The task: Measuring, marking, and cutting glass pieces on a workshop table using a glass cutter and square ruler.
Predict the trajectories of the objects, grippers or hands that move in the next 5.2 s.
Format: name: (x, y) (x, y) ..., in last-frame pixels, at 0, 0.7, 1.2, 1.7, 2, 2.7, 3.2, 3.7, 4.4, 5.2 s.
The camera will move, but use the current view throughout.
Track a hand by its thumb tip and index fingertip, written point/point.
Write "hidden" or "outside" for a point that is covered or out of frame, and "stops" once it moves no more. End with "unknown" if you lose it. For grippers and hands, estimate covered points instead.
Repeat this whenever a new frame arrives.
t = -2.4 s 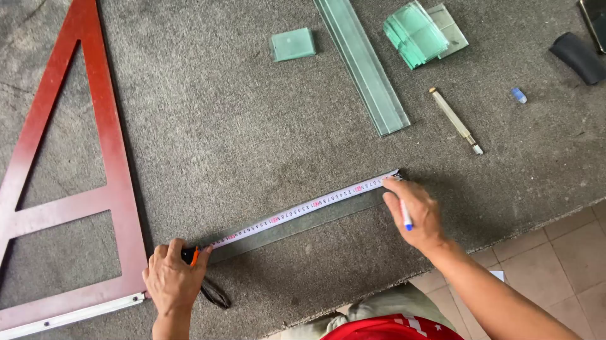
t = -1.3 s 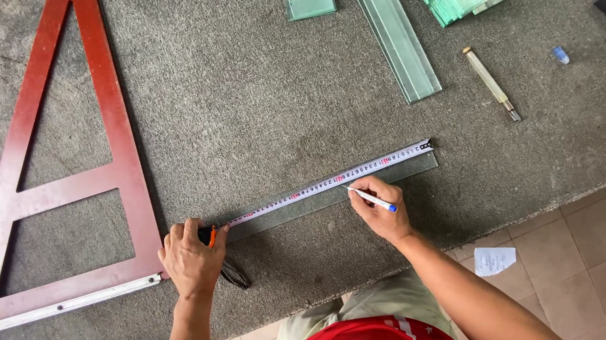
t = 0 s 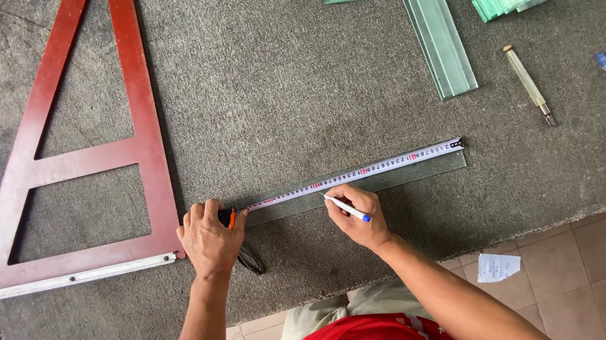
black tape measure: (227, 218) (227, 218) (226, 219) (227, 218) (226, 217) (228, 216) hidden hidden (590, 112) (582, 103)
white marker with blue end: (347, 209) (316, 221) (284, 228) (297, 227) (291, 226) (294, 227) (517, 247) outside outside outside
blue marker cap: (601, 60) (601, 60) (601, 60) (601, 60) (601, 60) (601, 60) (601, 60) (601, 60) (483, 106) (476, 98)
right hand: (327, 201)/(330, 197) (301, 212)/(302, 209) (275, 219)/(277, 213) (290, 214)/(292, 209) (284, 215)/(285, 210) (285, 216)/(287, 211) (473, 231)/(479, 219) outside outside outside

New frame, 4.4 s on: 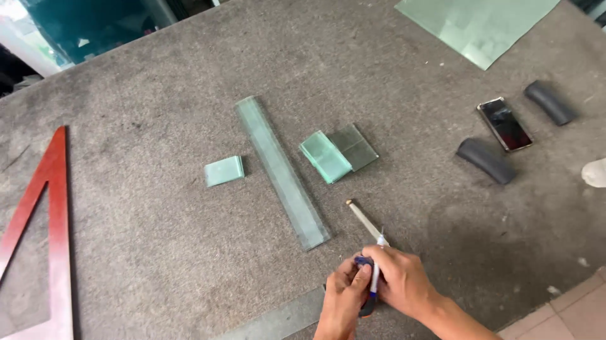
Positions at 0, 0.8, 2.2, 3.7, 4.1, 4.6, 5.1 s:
black tape measure: (366, 300) (345, 309) stops
white marker with blue end: (377, 267) (368, 257) hidden (351, 242) stops
blue marker cap: (363, 261) (328, 269) hidden (356, 257) stops
red triangular square ruler: (33, 326) (33, 326) (33, 326) hidden (74, 308) (116, 302) (134, 290)
brass-tipped glass cutter: (367, 224) (367, 224) (367, 224) (351, 261) (304, 296) outside (282, 339)
left hand: (363, 264)/(363, 254) (324, 279)/(320, 263) unknown
right hand: (368, 267)/(367, 252) (351, 253)/(350, 268) unknown

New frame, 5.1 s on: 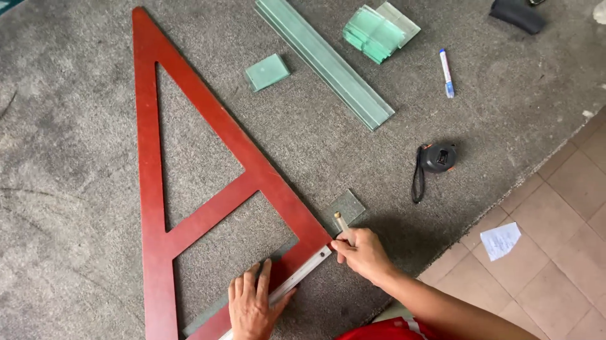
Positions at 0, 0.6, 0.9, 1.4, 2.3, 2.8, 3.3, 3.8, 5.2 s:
red triangular square ruler: (212, 213) (218, 209) (219, 208) (208, 219) (178, 242) (176, 247) (188, 262) (141, 261) (80, 273)
brass-tipped glass cutter: (347, 232) (349, 233) (350, 231) (400, 234) (350, 244) (343, 252) (376, 266) (335, 276) (287, 269)
left hand: (292, 288)/(266, 257) (292, 290)/(263, 265) (290, 291)/(263, 268) (291, 293)/(263, 269) (299, 294)/(261, 272) (300, 293)/(263, 273) (295, 301)/(260, 286) (251, 325)/(223, 302) (231, 322)/(198, 300)
right hand: (334, 242)/(335, 249) (337, 245)/(339, 254) (339, 243)/(338, 251) (391, 230)/(381, 232) (337, 232)/(342, 235) (335, 236)/(345, 237) (354, 253)/(361, 258) (334, 275)/(342, 274) (284, 277)/(285, 282)

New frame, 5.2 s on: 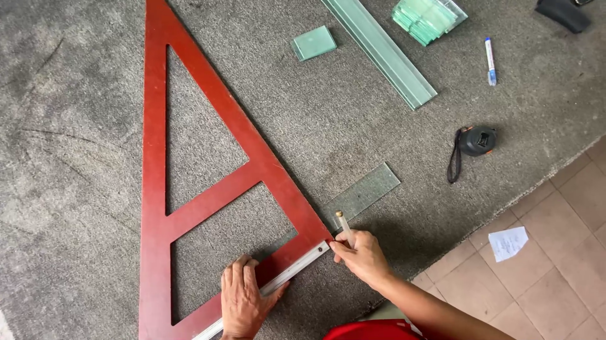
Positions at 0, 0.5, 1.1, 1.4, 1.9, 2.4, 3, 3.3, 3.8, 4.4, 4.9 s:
red triangular square ruler: (212, 199) (211, 202) (217, 205) (216, 204) (216, 209) (204, 242) (178, 222) (177, 224) (174, 227) (176, 231) (176, 232)
brass-tipped glass cutter: (348, 232) (375, 225) (357, 236) (354, 239) (378, 257) (329, 268) (316, 248) (317, 250) (331, 243) (317, 263) (319, 267)
left hand: (285, 282)/(254, 258) (287, 283)/(256, 255) (295, 283)/(262, 252) (293, 284)/(262, 253) (286, 292)/(245, 270) outside/(210, 337) (230, 324)/(186, 307) (271, 296)/(239, 264) (271, 292)/(243, 270) (274, 297)/(255, 263) (275, 297)/(257, 264)
right hand: (333, 244)/(334, 249) (356, 230)/(357, 240) (337, 228)/(343, 229) (335, 229)/(342, 232) (358, 245)/(364, 248) (328, 284)/(334, 291) (304, 265)/(307, 274) (304, 265)/(308, 273) (315, 251)/(319, 264) (298, 255)/(306, 257) (304, 259)/(314, 259)

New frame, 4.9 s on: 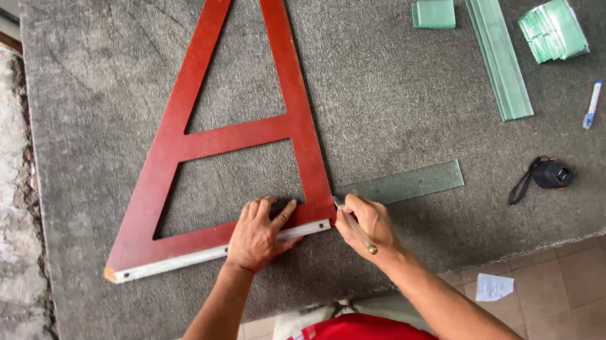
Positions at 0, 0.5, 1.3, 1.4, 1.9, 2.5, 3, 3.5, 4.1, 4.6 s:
red triangular square ruler: (235, 137) (217, 148) (187, 149) (189, 148) (197, 143) (193, 141) (183, 144) (180, 145) (185, 122) (146, 125)
brass-tipped glass cutter: (355, 227) (355, 259) (311, 223) (312, 223) (320, 222) (328, 257) (304, 229) (315, 259) (550, 178) (543, 123)
long clear glass strip: (369, 193) (369, 193) (369, 193) (369, 193) (369, 193) (369, 193) (369, 193) (369, 193) (369, 193) (349, 188)
left hand: (298, 237)/(295, 200) (273, 241)/(246, 205) (231, 254)/(203, 222) (231, 255)/(205, 222) (273, 242)/(259, 204) (278, 238)/(266, 205) (276, 241)/(266, 210) (279, 237)/(265, 205) (244, 197)/(212, 178) (357, 227)/(351, 226)
right hand: (343, 214)/(354, 218) (345, 238)/(345, 236) (298, 233)/(295, 236) (298, 233)/(296, 236) (311, 225)/(308, 235) (321, 241)/(325, 243) (303, 213)/(309, 220) (315, 237)/(325, 243) (521, 181)/(525, 177) (435, 158)/(445, 137)

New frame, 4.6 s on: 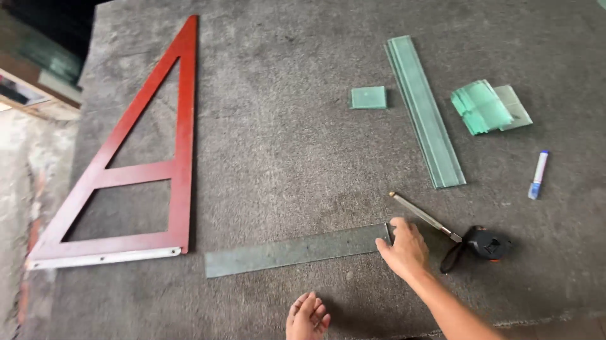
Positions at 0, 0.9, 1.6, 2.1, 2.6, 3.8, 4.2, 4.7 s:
long clear glass strip: (298, 250) (316, 256) (283, 258) (286, 263) (321, 257) (309, 253) (302, 257) (331, 248)
small rectangular glass piece: hidden hidden (380, 230) (363, 160) (377, 171) stops
small rectangular glass piece: hidden hidden hidden hidden hidden (395, 225) (369, 167) (380, 165)
left hand: (310, 295)/(309, 294) (316, 251)/(331, 254) (304, 247)/(324, 250) (307, 254)/(320, 254) (336, 247)/(348, 263) (335, 238)/(352, 261) (317, 251)/(329, 258) (356, 245)/(362, 268)
right hand: (381, 238)/(395, 221) (368, 267)/(369, 285) (366, 236)/(368, 257) (351, 173)/(356, 189) (370, 255)/(376, 275) (388, 232)/(389, 250) (360, 182)/(367, 195) (387, 248)/(377, 272)

